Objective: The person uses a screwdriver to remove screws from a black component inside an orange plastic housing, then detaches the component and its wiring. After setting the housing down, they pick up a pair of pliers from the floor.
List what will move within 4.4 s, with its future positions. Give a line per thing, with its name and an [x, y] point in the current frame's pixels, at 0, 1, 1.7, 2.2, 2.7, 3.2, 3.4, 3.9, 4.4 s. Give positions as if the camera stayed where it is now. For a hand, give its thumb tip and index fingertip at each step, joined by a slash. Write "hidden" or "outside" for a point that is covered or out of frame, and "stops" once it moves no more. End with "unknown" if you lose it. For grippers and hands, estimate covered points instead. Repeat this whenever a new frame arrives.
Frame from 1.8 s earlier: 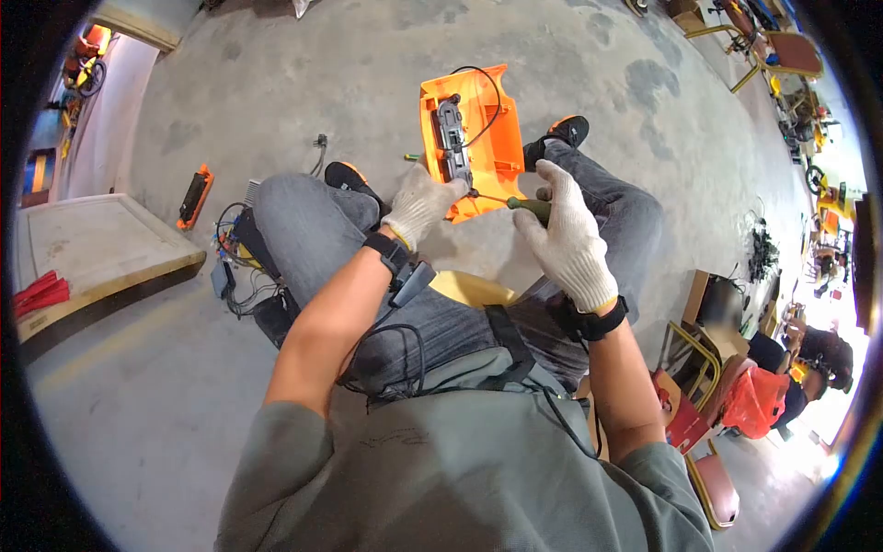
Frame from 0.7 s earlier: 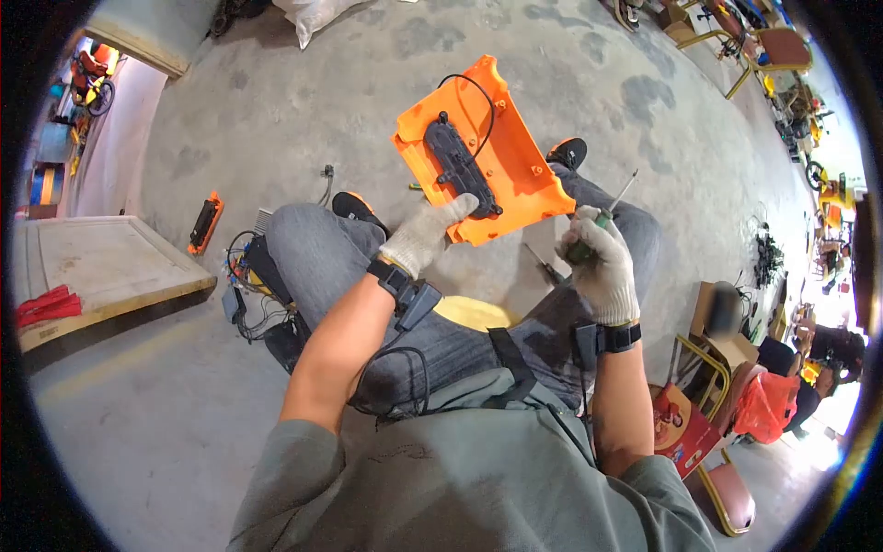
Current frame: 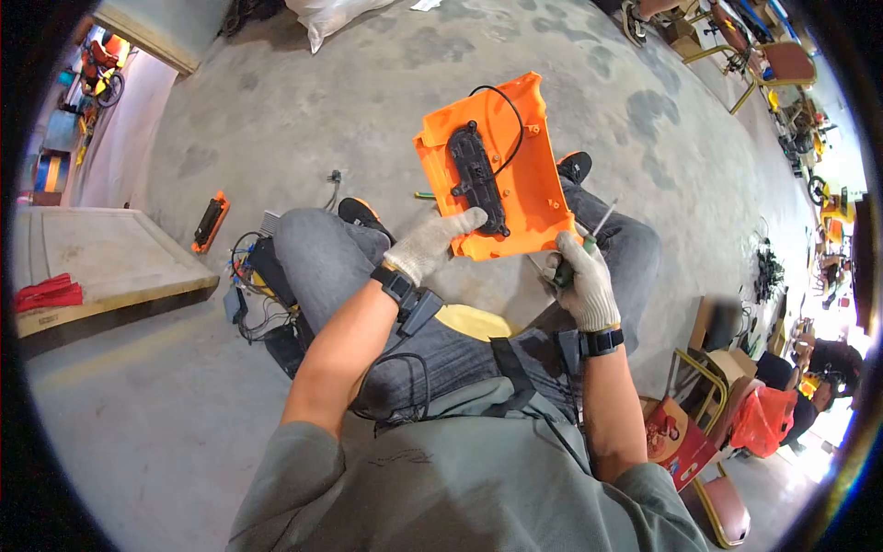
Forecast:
orange plastic housing with black component and cable: [494, 168] [503, 175] [483, 160] [517, 203] [512, 206] [489, 196] [494, 198] [505, 200] [510, 203]
green-handled screwdriver: [588, 243] [606, 233] [589, 237] [577, 182] [637, 183] [673, 211] [645, 218] [563, 220] [549, 204]
right hand: [564, 233]/[555, 219] [586, 220]/[584, 214] [566, 225]/[559, 227] [555, 183]/[563, 176] [629, 157]/[611, 145] [651, 197]/[646, 188] [614, 217]/[606, 208] [536, 221]/[524, 218] [535, 175]/[526, 174]

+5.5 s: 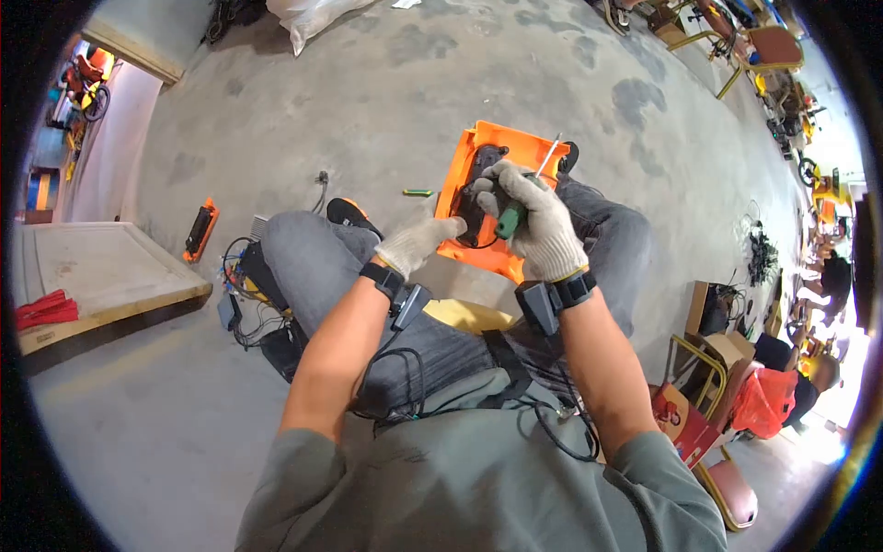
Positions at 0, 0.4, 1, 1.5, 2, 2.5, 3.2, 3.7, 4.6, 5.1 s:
green-handled screwdriver: [526, 195] [527, 207] [493, 225] [498, 230] [507, 229] [539, 218] [556, 221] [539, 221] stops
left hand: [466, 226]/[474, 205] [461, 224]/[468, 210] [460, 221]/[462, 210] [462, 222]/[466, 207] [467, 213]/[471, 200] [463, 216]/[466, 204] [450, 217]/[453, 201] [463, 218]/[460, 195] [458, 203]/[462, 194] [466, 197]/[463, 190]
right hand: [510, 171]/[497, 169] [505, 201]/[498, 200] [484, 239]/[500, 227] [484, 238]/[490, 230] [490, 235]/[494, 236] [528, 218]/[530, 224] [548, 213]/[535, 214] [527, 225]/[532, 221] stops

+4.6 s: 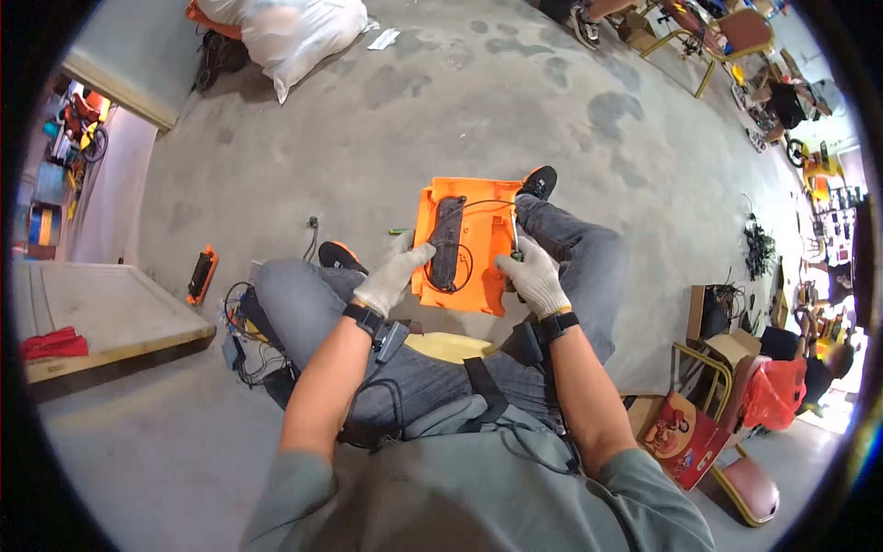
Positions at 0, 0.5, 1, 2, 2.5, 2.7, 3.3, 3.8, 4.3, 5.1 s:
orange plastic housing with black component and cable: [465, 244] [464, 244] [463, 247] [464, 247] [460, 244] [460, 241] [437, 229] [401, 208] [388, 202] [433, 212]
green-handled screwdriver: [516, 251] [517, 253] [516, 253] [543, 205] [518, 215] [505, 220] [472, 255] [481, 267] [476, 269] [452, 273]
left hand: [431, 244]/[436, 234] [436, 239]/[436, 230] [445, 245]/[441, 232] [440, 250]/[441, 236] [436, 250]/[432, 233] [436, 249]/[433, 232] [418, 236]/[421, 226] [385, 222]/[390, 214] [369, 216]/[375, 208] [410, 225]/[417, 215]
right hand: [500, 259]/[503, 254] [501, 258]/[505, 252] [499, 259]/[502, 257] [527, 209]/[534, 205] [502, 215]/[509, 202] [493, 220]/[499, 211] [471, 264]/[465, 232] [478, 275]/[465, 241] [475, 275]/[462, 247] [447, 290]/[442, 279]

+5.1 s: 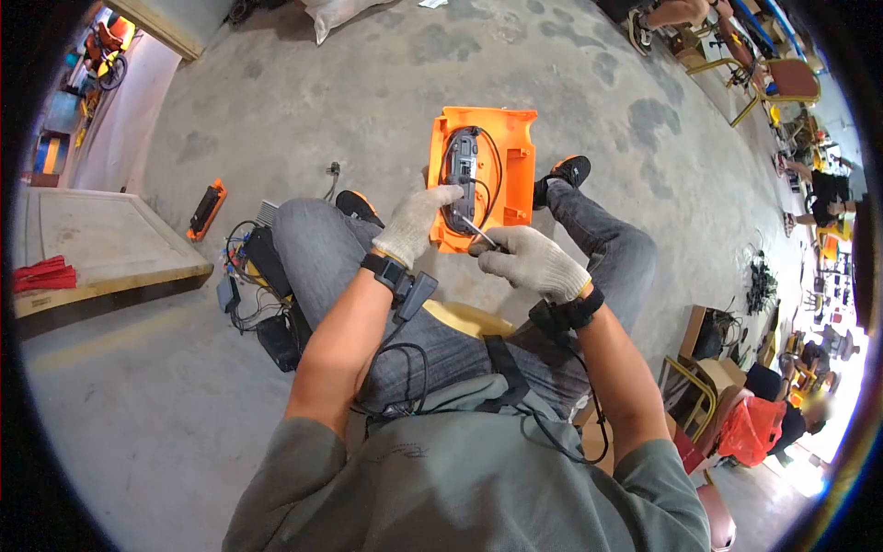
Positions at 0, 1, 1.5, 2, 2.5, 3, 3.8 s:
orange plastic housing with black component and cable: [481, 178] [510, 218] [512, 240] [515, 221] [519, 223] [512, 216] [512, 219]
green-handled screwdriver: [494, 246] [507, 215] [490, 197] [534, 205] [531, 215] [519, 220] [527, 232]
left hand: [456, 188]/[463, 178] [493, 245]/[500, 206] [488, 247]/[495, 215] [485, 230]/[498, 206] stops
right hand: [487, 262]/[480, 250] [495, 238]/[499, 223] [491, 221]/[500, 199] [518, 211]/[530, 205] [519, 215]/[531, 214] [507, 228]/[516, 214] [508, 236]/[506, 233]

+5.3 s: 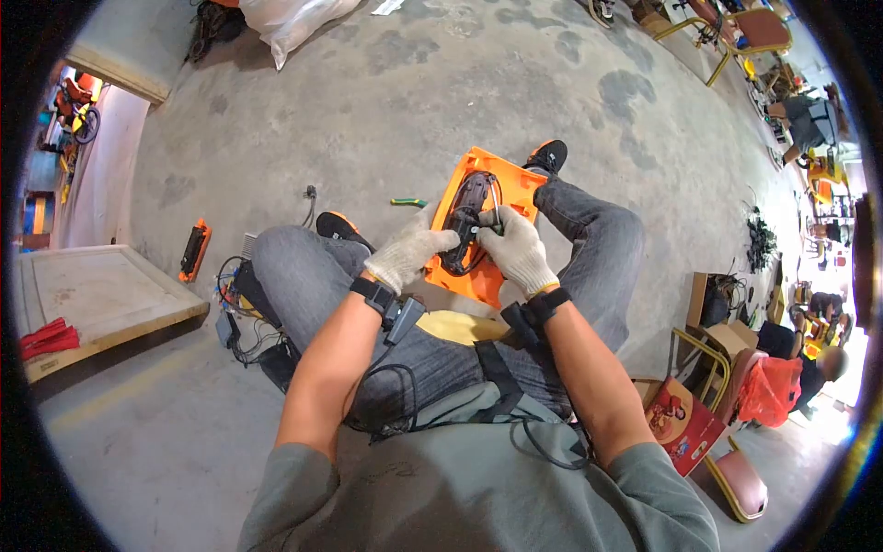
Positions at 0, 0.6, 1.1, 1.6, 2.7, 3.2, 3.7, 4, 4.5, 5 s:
orange plastic housing with black component and cable: [481, 225] [474, 212] [470, 195] [455, 178] [461, 171] [361, 164] [200, 351] [251, 392] [276, 397] [320, 400]
green-handled screwdriver: [498, 226] [528, 211] [541, 229] [546, 244] [555, 236] [544, 221] [554, 220] [541, 220] [527, 237] [519, 241]
left hand: [457, 239]/[466, 210] [450, 224]/[459, 203] [445, 215]/[456, 200] [436, 204]/[445, 192] [452, 209]/[458, 204] [358, 219]/[370, 219] [228, 348]/[226, 332] [285, 401]/[280, 394] [312, 414]/[306, 407] [353, 423]/[346, 413]
right hand: [480, 232]/[485, 225] [510, 206]/[514, 200] [524, 214]/[518, 215] [534, 219]/[523, 228] [545, 212]/[534, 210] [531, 184]/[508, 179] [538, 184]/[522, 189] [525, 193]/[516, 199] [503, 210]/[501, 218] [495, 215]/[495, 226]

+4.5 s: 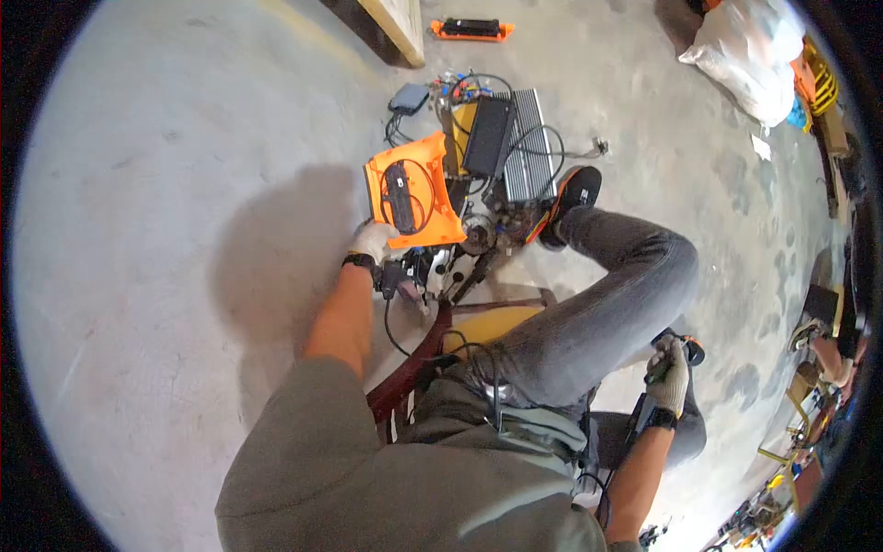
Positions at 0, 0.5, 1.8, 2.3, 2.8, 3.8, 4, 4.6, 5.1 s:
orange plastic housing with black component and cable: [414, 193] [425, 237] [417, 231] [419, 231] [430, 234] [448, 248] stops
green-handled screwdriver: [662, 363] [655, 357] [658, 360] [659, 358] [659, 356] [659, 339] [658, 338] stops
left hand: [396, 231]/[397, 221] [404, 275]/[407, 262] [406, 292]/[400, 286] [404, 266]/[412, 272] [408, 248]/[405, 250] [453, 106]/[458, 116] [456, 108]/[458, 117] [464, 88]/[468, 96] [480, 80]/[481, 84]
right hand: [676, 336]/[668, 336] [669, 330]/[659, 333] [669, 334]/[662, 336] [672, 332]/[663, 332] [667, 336]/[666, 329] [654, 337]/[650, 332] [651, 341]/[652, 333] stops

